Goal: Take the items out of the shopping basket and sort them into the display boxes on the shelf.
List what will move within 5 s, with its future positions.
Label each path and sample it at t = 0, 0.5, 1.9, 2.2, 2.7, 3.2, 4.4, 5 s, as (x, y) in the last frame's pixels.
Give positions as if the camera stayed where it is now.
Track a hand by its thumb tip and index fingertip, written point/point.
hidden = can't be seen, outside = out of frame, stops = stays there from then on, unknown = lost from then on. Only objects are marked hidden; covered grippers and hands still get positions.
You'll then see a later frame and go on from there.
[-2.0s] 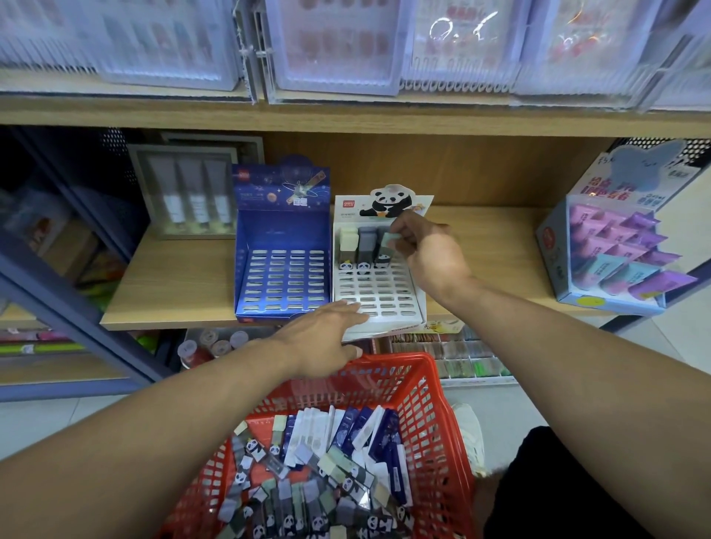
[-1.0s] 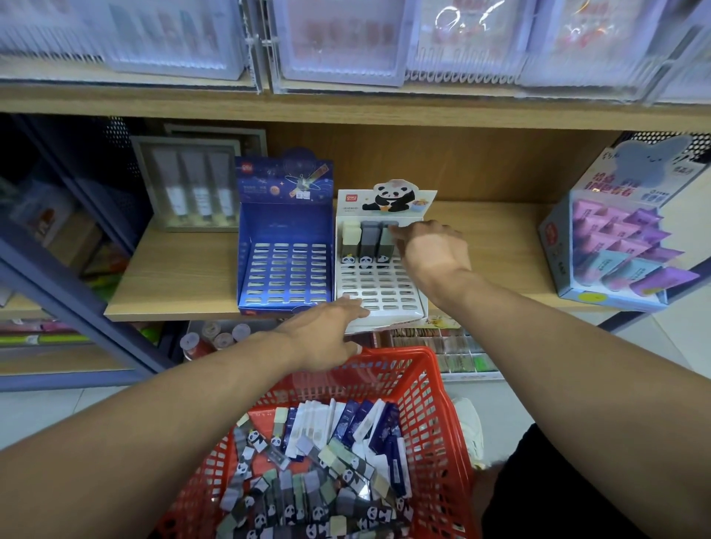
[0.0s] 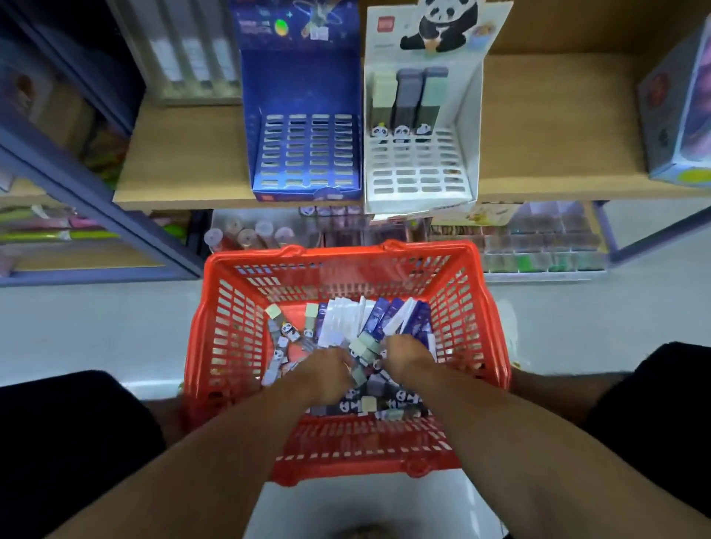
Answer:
green-capped panda lead case: hidden hidden (476, 123) (478, 98) (465, 94) (455, 97) (456, 98) (465, 70)
cream-capped panda lead case: hidden hidden (360, 197) (378, 179) (383, 199) (383, 203) (382, 208) (395, 174)
left hand: (346, 376)/(350, 370) (346, 390)/(343, 402) (374, 182)/(353, 193) (393, 170)/(374, 187) (400, 178)/(392, 183) (405, 180)/(389, 188) (402, 190)/(395, 192) (410, 158)/(400, 164)
right hand: (383, 362)/(387, 352) (376, 372)/(383, 359) (469, 110)/(470, 63) (492, 91)/(480, 65) (471, 85)/(470, 78) (468, 85)/(462, 81) (489, 71)/(476, 76) (401, 144)/(398, 137)

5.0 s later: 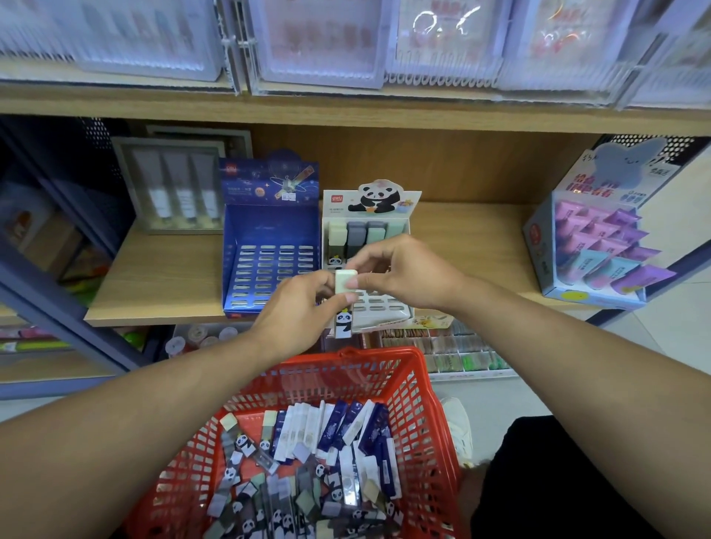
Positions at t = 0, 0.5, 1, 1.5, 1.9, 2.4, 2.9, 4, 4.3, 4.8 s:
cream-capped panda lead case: (344, 302) (397, 246) (394, 247) (394, 241) (392, 241) (390, 243) (390, 245) (395, 241) stops
left hand: (355, 291)/(349, 294) (345, 354)/(353, 297) (348, 357)/(357, 301) (347, 361)/(356, 311) (347, 363)/(356, 312) (348, 362)/(356, 311) (346, 365)/(355, 317) (306, 502)/(295, 482) (309, 498)/(304, 485) (300, 422)/(298, 420)
right hand: (348, 282)/(346, 275) (416, 240)/(403, 232) (413, 243)/(401, 236) (411, 222)/(400, 223) (411, 221)/(398, 225) (413, 229)/(396, 232) (411, 234)/(400, 247) (379, 480)/(371, 482) (374, 481)/(362, 477) (331, 432)/(330, 416)

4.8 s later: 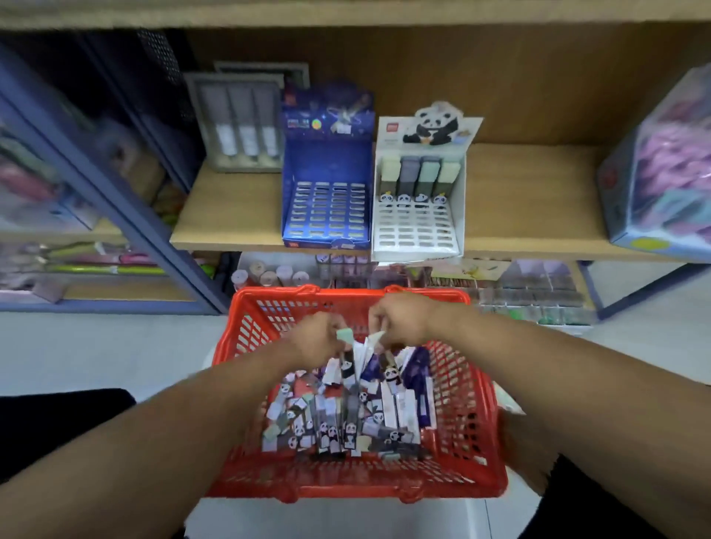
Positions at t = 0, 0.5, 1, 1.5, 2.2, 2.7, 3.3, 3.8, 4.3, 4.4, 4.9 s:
cream-capped panda lead case: (383, 358) (430, 197) (402, 190) (395, 191) (390, 192) (396, 187) (390, 188) stops
green-capped panda lead case: (347, 356) (363, 247) (380, 260) (377, 258) (377, 256) (376, 254) (375, 255) (377, 246) (413, 198) (425, 185) (407, 184)
left hand: (347, 344)/(345, 342) (365, 239)/(365, 233) (387, 244)/(379, 245) (383, 246)/(377, 243) (382, 244)/(374, 241) (380, 243)/(374, 240) (379, 244)/(373, 240) (380, 230)/(374, 227) (388, 244)/(381, 210) (383, 265)/(383, 226) (381, 280)/(385, 246)
right hand: (376, 351)/(375, 339) (437, 185)/(445, 179) (407, 176)/(405, 172) (404, 181)/(397, 177) (397, 181)/(390, 177) (408, 171)/(400, 162) (405, 167)/(391, 164) (384, 180)/(380, 170) (411, 169)/(408, 166) (428, 159)/(426, 151) (410, 170)/(408, 164)

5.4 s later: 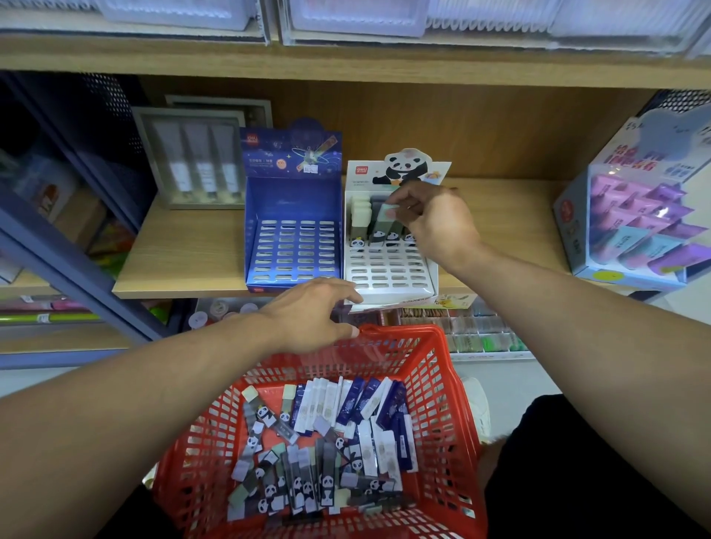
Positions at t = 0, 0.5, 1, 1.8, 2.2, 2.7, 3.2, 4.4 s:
lavender-capped panda lead case: hidden hidden hidden hidden hidden hidden (352, 448) (400, 220)
dark gray panda lead case: hidden hidden hidden hidden hidden hidden (315, 438) (354, 283)
left hand: (360, 327)/(362, 292) (361, 335)/(364, 300) (327, 306)/(345, 296) (318, 482)/(312, 495) (321, 486)/(319, 485) (338, 481)/(326, 482) (315, 445)/(308, 445) (359, 287)/(352, 269)
right hand: (397, 210)/(389, 205) (405, 209)/(384, 208) (366, 228)/(359, 228) (410, 449)/(400, 446) (361, 473)/(353, 463) (355, 484)/(353, 470) (354, 430)/(343, 420) (413, 212)/(401, 204)

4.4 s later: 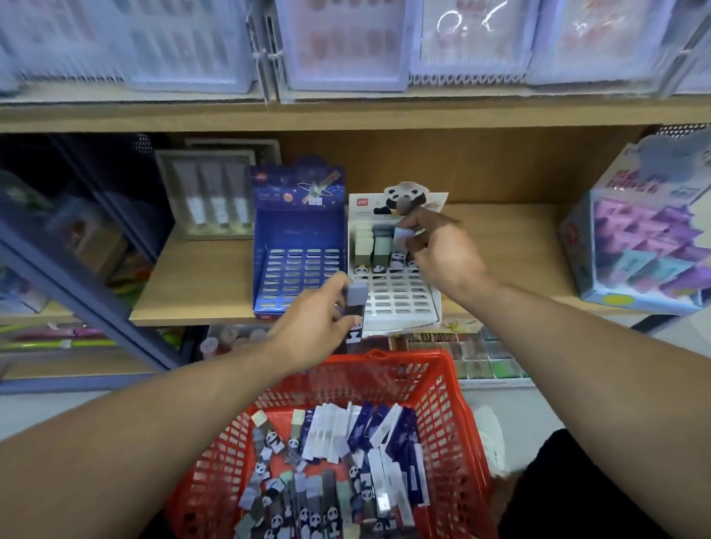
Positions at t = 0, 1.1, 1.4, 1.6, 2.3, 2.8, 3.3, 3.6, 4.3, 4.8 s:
dark gray panda lead case: (355, 311) (363, 302) (369, 279) (419, 249) stops
left hand: (361, 315)/(353, 298) (369, 303)/(364, 295) (374, 293)/(370, 276) (374, 349)/(377, 292) (357, 375)/(371, 311) (357, 379)/(367, 313) (383, 374)/(388, 306) (384, 380)/(387, 307) (383, 377)/(386, 306) (381, 382)/(384, 312)
right hand: (413, 241)/(400, 234) (378, 238)/(373, 236) (368, 270)/(368, 252) (432, 243)/(415, 222) (435, 242)/(425, 240) (428, 236)/(419, 232) (432, 241)/(424, 236) (434, 241)/(426, 237) (438, 249)/(425, 243) (440, 243)/(425, 240)

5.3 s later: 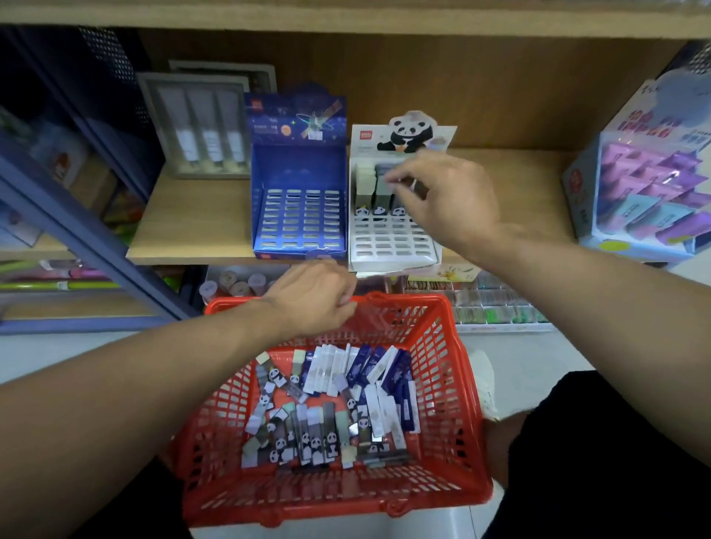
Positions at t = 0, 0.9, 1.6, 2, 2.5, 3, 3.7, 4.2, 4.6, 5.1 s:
lavender-capped panda lead case: hidden hidden (319, 421) (319, 432) (345, 410) (416, 245) (373, 191) (367, 194) stops
lavender-capped panda lead case: hidden hidden (308, 422) (297, 410) (309, 375) (349, 244) (335, 232) (344, 241) stops
left hand: (353, 302)/(338, 304) (305, 426)/(294, 422) (304, 429)/(300, 429) (287, 415)/(288, 413) (297, 372)/(306, 382) (352, 243)/(338, 240) (339, 234)/(335, 225) (347, 242)/(345, 233) stops
right hand: (392, 179)/(386, 175) (335, 422)/(334, 406) (325, 415)/(317, 406) (327, 419)/(321, 405) (342, 390)/(337, 377) (413, 231)/(403, 219) (389, 185)/(377, 183) (379, 188)/(371, 184) (381, 186)/(369, 179) (381, 182)/(368, 180)

